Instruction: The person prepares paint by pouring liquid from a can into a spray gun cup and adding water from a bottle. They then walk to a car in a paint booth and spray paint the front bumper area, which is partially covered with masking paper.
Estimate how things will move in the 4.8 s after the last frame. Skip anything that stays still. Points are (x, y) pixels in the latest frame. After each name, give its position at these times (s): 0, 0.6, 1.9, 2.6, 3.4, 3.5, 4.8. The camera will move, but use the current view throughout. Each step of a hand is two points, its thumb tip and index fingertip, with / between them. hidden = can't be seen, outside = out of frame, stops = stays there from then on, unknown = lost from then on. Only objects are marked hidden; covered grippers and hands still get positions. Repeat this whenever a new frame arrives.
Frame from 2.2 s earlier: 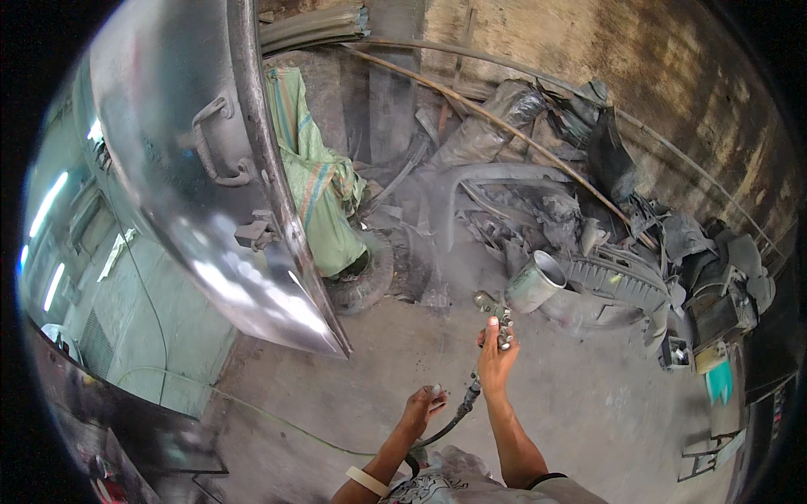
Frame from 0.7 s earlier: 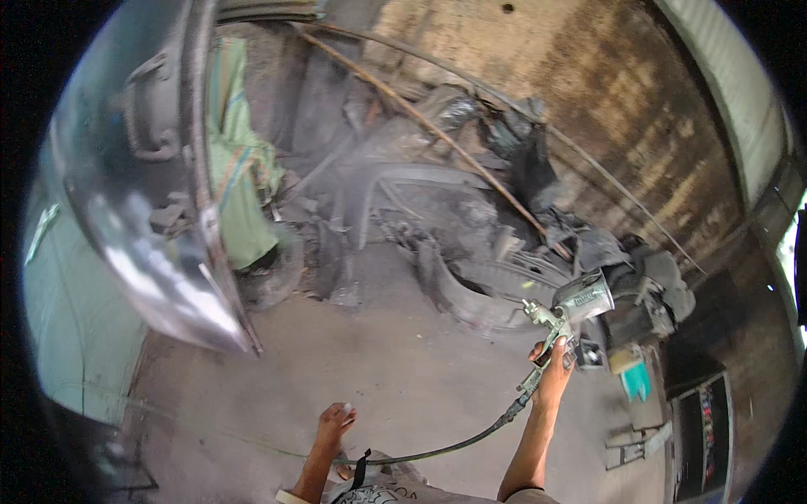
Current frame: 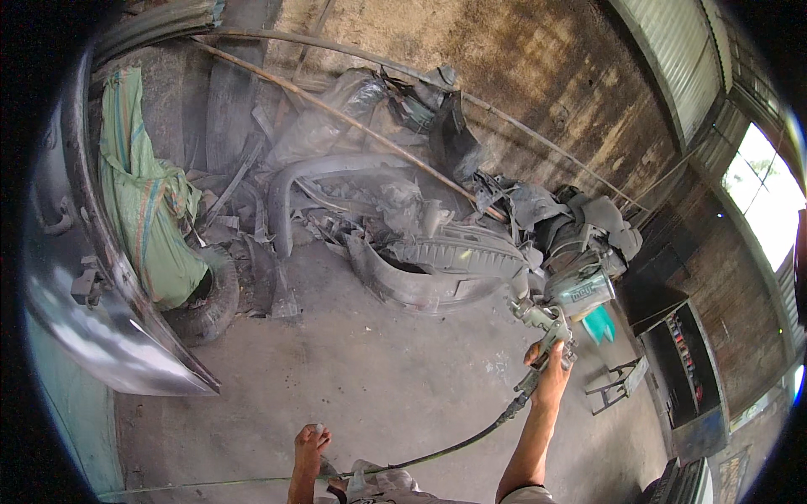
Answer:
metal spray gun with cup: (556, 323) (553, 333) (503, 309) (383, 368) (347, 399) (339, 401) hidden
left hand: (319, 426)/(322, 429) (317, 431)/(319, 434) (289, 495)/(285, 490) outside outside outside unknown
right hand: (561, 339)/(545, 341) (557, 347)/(539, 345) (500, 321)/(488, 334) (371, 390)/(383, 366) (341, 417)/(347, 394) (337, 420)/(342, 396) outside/(259, 493)

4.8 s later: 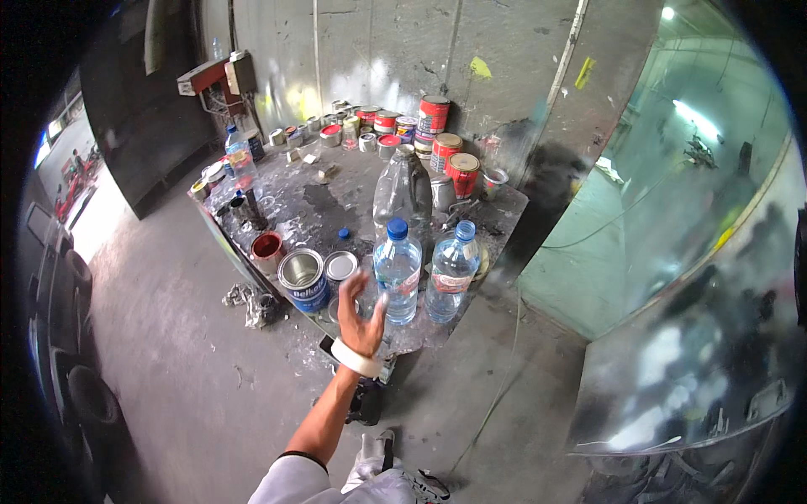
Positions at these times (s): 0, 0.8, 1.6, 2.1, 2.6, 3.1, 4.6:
clear plastic water bottle: (397, 273) (397, 273) (397, 273) (397, 273) (399, 276) (348, 280) (246, 323)
blue bottle cap: (397, 228) (392, 226) (390, 222) hidden hidden hidden (376, 329)
left hand: (385, 296)/(361, 271) (403, 233)/(399, 218) (401, 220)/(383, 214) (348, 282)/(345, 277) (405, 306)/(373, 266) (365, 301)/(339, 262) (255, 337)/(244, 300)

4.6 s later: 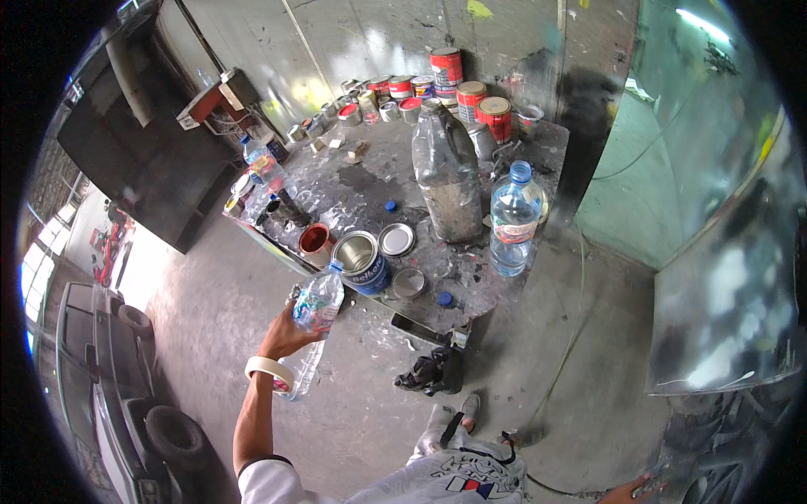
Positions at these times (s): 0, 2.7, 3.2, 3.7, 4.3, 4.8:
metal spray gun with cup: hidden hidden hidden (644, 487) (624, 449) (626, 446)
clear plastic water bottle: (310, 324) (391, 258) (449, 231) (457, 228) stops
open blue paint can: (362, 262) (362, 262) (362, 262) (362, 262) (356, 262) (359, 320)
left hand: (323, 335)/(303, 301) (427, 270)/(386, 247) (481, 246)/(436, 218) (405, 305)/(386, 285) (378, 271)/(337, 253) (393, 346)/(334, 301)

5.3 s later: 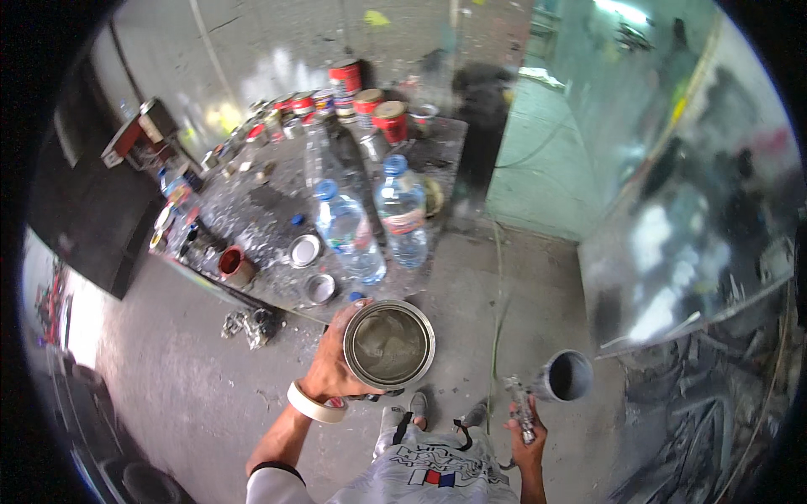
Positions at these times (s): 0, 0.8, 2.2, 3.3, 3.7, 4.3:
metal spray gun with cup: (527, 406) (537, 409) (541, 406) (540, 408) (543, 410) (561, 403)
open blue paint can: (387, 344) (577, 334) (620, 331) (631, 331) (624, 341) (472, 329)
left hand: (387, 393)/(361, 305) (537, 365)/(607, 299) (572, 356)/(656, 314) (587, 350)/(662, 327) (579, 367)/(656, 315) (484, 366)/(437, 291)
right hand: (510, 421)/(528, 398) (524, 424)/(539, 401) (528, 419)/(545, 391) (528, 420)/(546, 393) (529, 421)/(548, 395) (545, 414)/(565, 393)

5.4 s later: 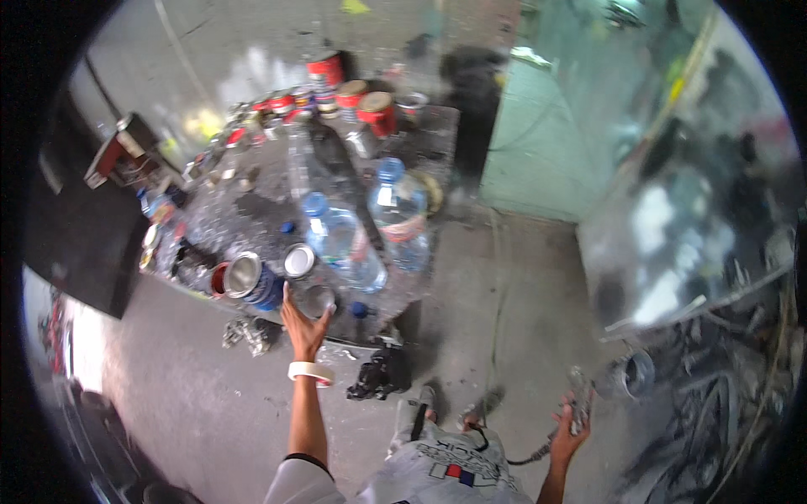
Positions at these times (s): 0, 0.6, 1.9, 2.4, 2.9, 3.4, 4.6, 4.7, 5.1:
metal spray gun with cup: (584, 396) (583, 386) (607, 240) (592, 169) (620, 101) (625, 69) (555, 9) (554, 9) (542, 6)
round metal spray cup lid: (315, 301) (446, 345) (659, 164) (646, 104) (636, 76) (636, 45) outside outside outside
left hand: (327, 307)/(284, 285) (441, 348)/(420, 306) (642, 201)/(649, 186) (624, 129)/(618, 110) (546, 84)/(538, 79) (584, 71)/(585, 73) (547, 24)/(552, 30) (547, 24)/(552, 30) (540, 23)/(543, 27)
right hand: (568, 407)/(586, 392) (569, 401)/(589, 379) (600, 240)/(604, 232) (586, 165)/(587, 164) (614, 100)/(621, 103) (620, 68)/(619, 72) (552, 9)/(552, 14) (551, 9)/(551, 14) (541, 5)/(541, 10)

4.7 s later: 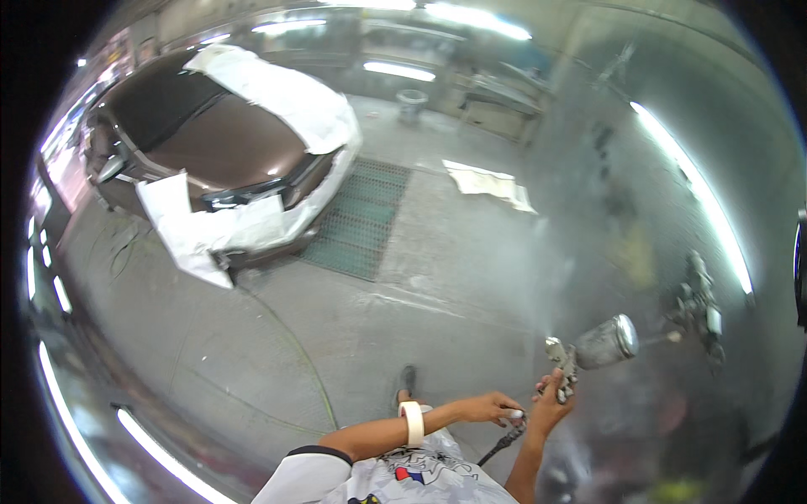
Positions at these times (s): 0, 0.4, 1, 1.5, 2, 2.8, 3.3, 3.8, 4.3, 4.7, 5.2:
metal spray gun with cup: (567, 363) (552, 292) (516, 250) (392, 252) (277, 269) (270, 250) (280, 266) (267, 278) (276, 310) (288, 315) (274, 305)
round metal spray cup lid: (627, 335) (600, 263) (553, 216) (427, 202) (298, 220) (294, 222) (315, 240) (299, 265) (302, 301) (308, 303) (285, 289)
left hand: (519, 413)/(525, 416) (520, 349)/(524, 352) (495, 306)/(499, 311) (352, 326)/(362, 322) (283, 331)/(294, 327) (252, 303)/(262, 313) (250, 304)/(259, 315) (246, 319)/(256, 324) (261, 336)/(269, 338) (277, 339)/(283, 340) (271, 332)/(277, 334)
right hand: (559, 370)/(552, 373) (549, 295)/(541, 303) (508, 254)/(507, 260) (384, 259)/(387, 264) (271, 276)/(275, 282) (261, 248)/(269, 257) (268, 265)/(275, 274) (256, 280)/(260, 285) (266, 311)/(276, 313) (282, 315)/(287, 319) (270, 307)/(273, 309)

